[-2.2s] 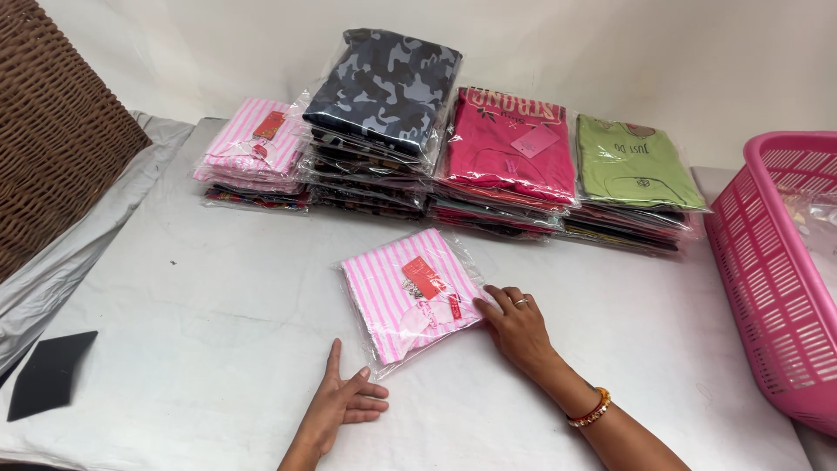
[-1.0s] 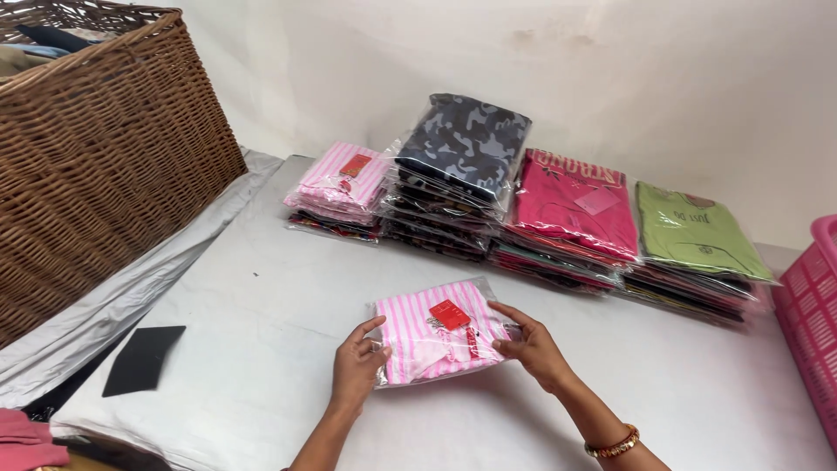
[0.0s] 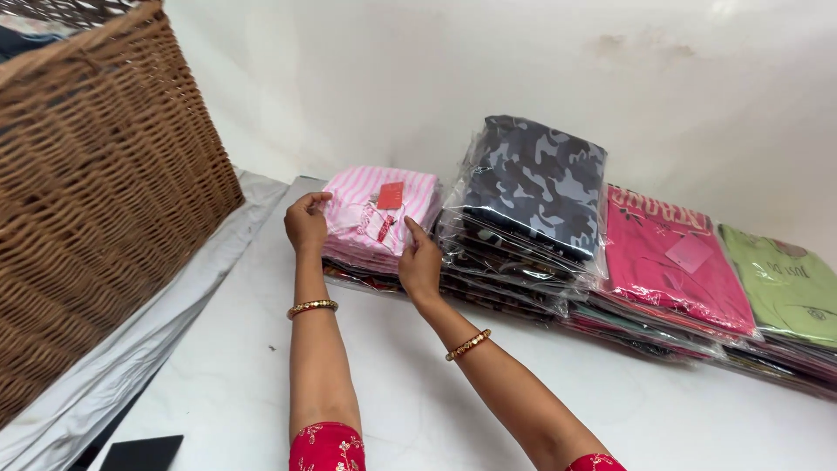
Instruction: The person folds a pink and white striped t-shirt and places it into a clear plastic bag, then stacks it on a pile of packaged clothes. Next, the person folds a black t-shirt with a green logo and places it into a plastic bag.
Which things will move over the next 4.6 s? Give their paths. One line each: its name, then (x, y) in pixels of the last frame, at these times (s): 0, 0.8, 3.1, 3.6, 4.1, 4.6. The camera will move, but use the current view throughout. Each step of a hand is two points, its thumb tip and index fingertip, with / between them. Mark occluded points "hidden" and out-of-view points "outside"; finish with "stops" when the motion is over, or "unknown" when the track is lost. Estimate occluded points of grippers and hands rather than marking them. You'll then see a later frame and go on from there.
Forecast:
pink and white striped t-shirt in clear bag: (379, 209) (373, 213) (599, 297) stops
left hand: (323, 205)/(331, 198) (384, 252)/(411, 222) unknown
right hand: (412, 249)/(408, 218) (439, 414)/(431, 353) unknown

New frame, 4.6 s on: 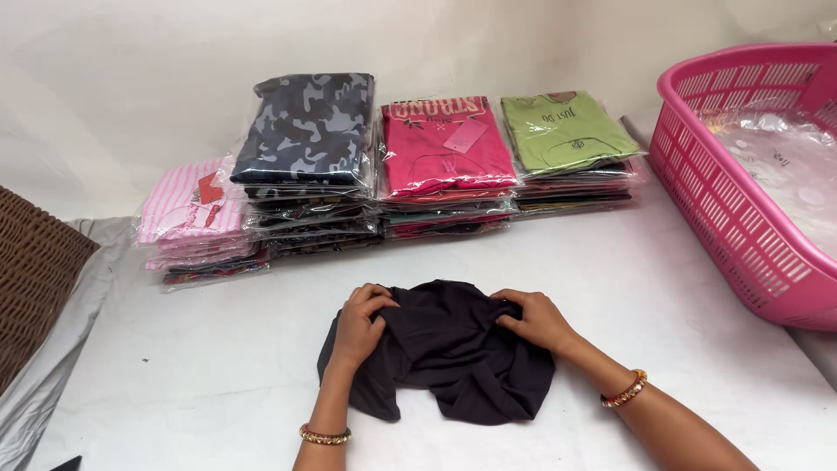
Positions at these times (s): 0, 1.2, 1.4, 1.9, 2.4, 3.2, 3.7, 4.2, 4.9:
black t-shirt with green logo: (438, 348) (435, 199) (462, 268) (468, 342) (452, 315) (447, 294) (442, 304) (470, 317) (460, 331)
left hand: (379, 318)/(395, 307) (216, 197)/(210, 186) (259, 322)/(261, 306) (247, 356)/(260, 350) (304, 369)/(292, 351) (317, 316)/(301, 291) (351, 370)/(332, 308) (348, 391)/(341, 340) (324, 444)/(324, 402)
right hand: (499, 325)/(490, 298) (653, 144)/(646, 117) (687, 237)/(671, 217) (700, 279)/(694, 259) (610, 328)/(614, 284) (600, 256)/(607, 236) (569, 310)/(563, 261) (632, 324)/(618, 298) (639, 388)/(639, 374)

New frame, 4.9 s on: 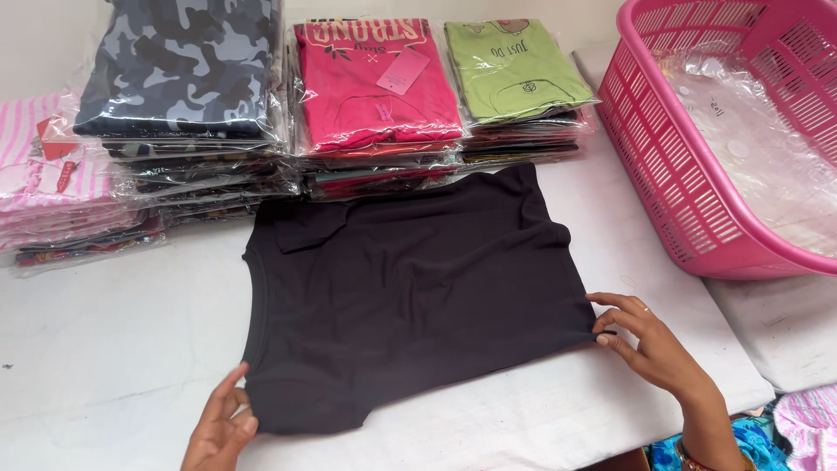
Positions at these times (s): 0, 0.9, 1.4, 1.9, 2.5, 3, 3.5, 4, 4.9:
black t-shirt with green logo: (412, 294) (419, 272) (433, 268) (412, 290) (417, 293) (421, 286) (431, 295) (418, 303) (434, 286)
left hand: (266, 426)/(262, 381) (258, 315)/(250, 288) (276, 362)/(255, 366) (260, 371)/(263, 316) (277, 315)/(272, 266) (275, 252)/(275, 245) (275, 248)/(275, 240) (270, 326)/(275, 297) (254, 256)/(237, 248)
right hand: (593, 348)/(593, 334) (578, 289)/(577, 250) (589, 301)/(579, 268) (608, 316)/(601, 306) (573, 231)/(566, 211) (531, 198)/(523, 168) (555, 201)/(547, 161) (570, 229)/(556, 224) (537, 204)/(546, 188)

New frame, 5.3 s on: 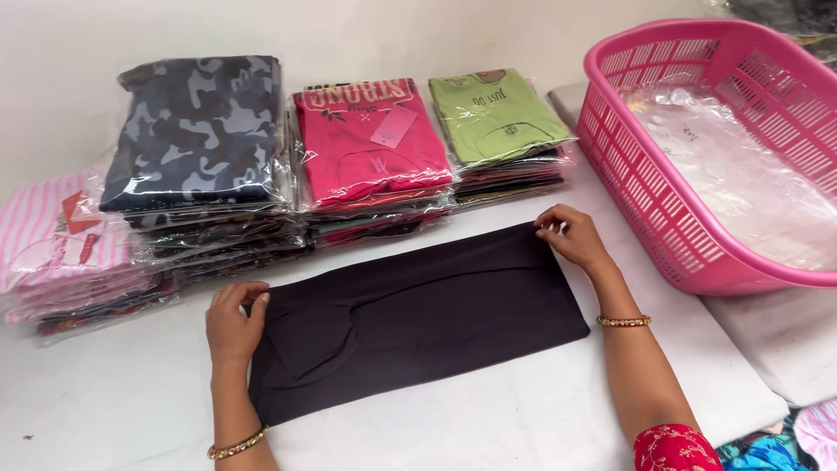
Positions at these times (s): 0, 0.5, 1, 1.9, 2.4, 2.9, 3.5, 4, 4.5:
black t-shirt with green logo: (416, 318) (416, 311) (417, 311) (421, 308) (421, 311) (355, 332) (356, 324) (334, 331) (332, 330)
left hand: (263, 295)/(259, 284) (328, 326)/(326, 307) (379, 343)/(374, 325) (336, 310)/(336, 299) (395, 307)/(401, 292) (326, 304)/(359, 281) (322, 323)/(300, 277) (262, 357)/(236, 311) (254, 369)/(222, 342)
right hand: (539, 237)/(538, 224) (555, 263)/(546, 256) (558, 290)/(564, 280) (540, 278)/(546, 239) (529, 271)/(535, 240) (352, 319)/(338, 279) (458, 219)/(456, 207) (433, 234)/(430, 225) (316, 306)/(305, 293)

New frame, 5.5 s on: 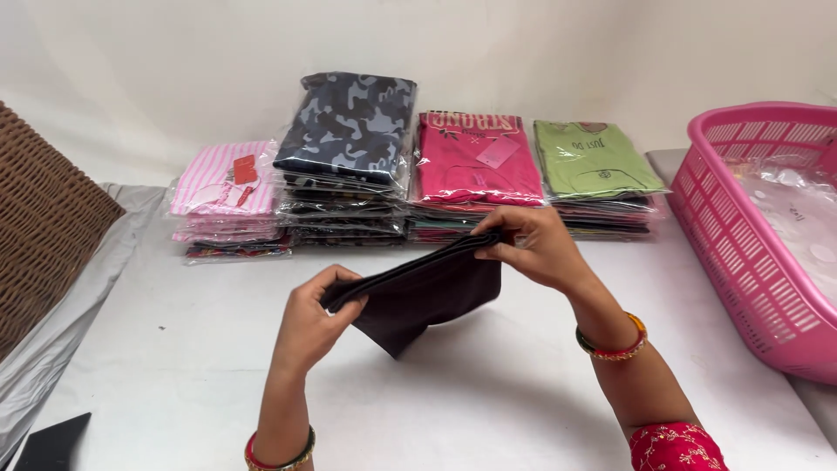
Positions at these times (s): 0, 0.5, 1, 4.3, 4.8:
black t-shirt with green logo: (418, 290) (462, 254) (479, 332) stops
left hand: (365, 299)/(363, 292) (400, 277)/(416, 258) (435, 380)/(445, 340) unknown
right hand: (481, 252)/(477, 235) (536, 265)/(536, 249) (547, 330)/(539, 324) (795, 268)/(800, 236) (834, 305)/(828, 295)

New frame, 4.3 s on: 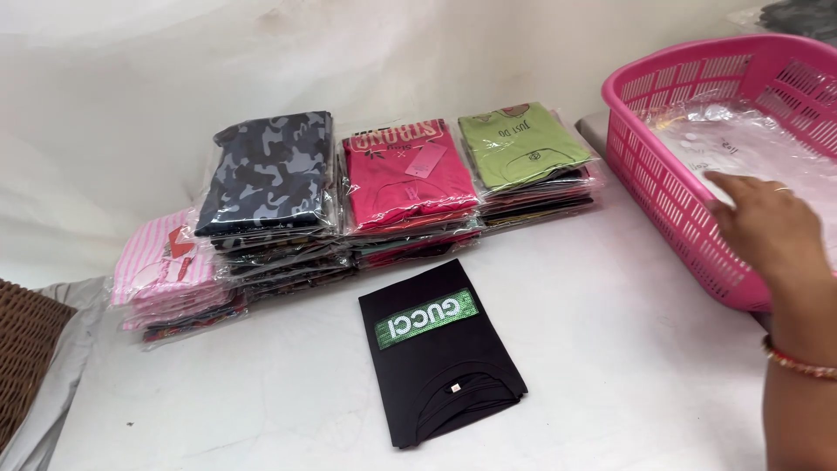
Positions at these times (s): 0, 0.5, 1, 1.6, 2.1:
clear plastic bag: hidden hidden (770, 171) (783, 170) (808, 100)
right hand: (705, 212)/(704, 180) (759, 234)/(753, 224) (748, 227)/(748, 220) (756, 232)/(762, 235) outside

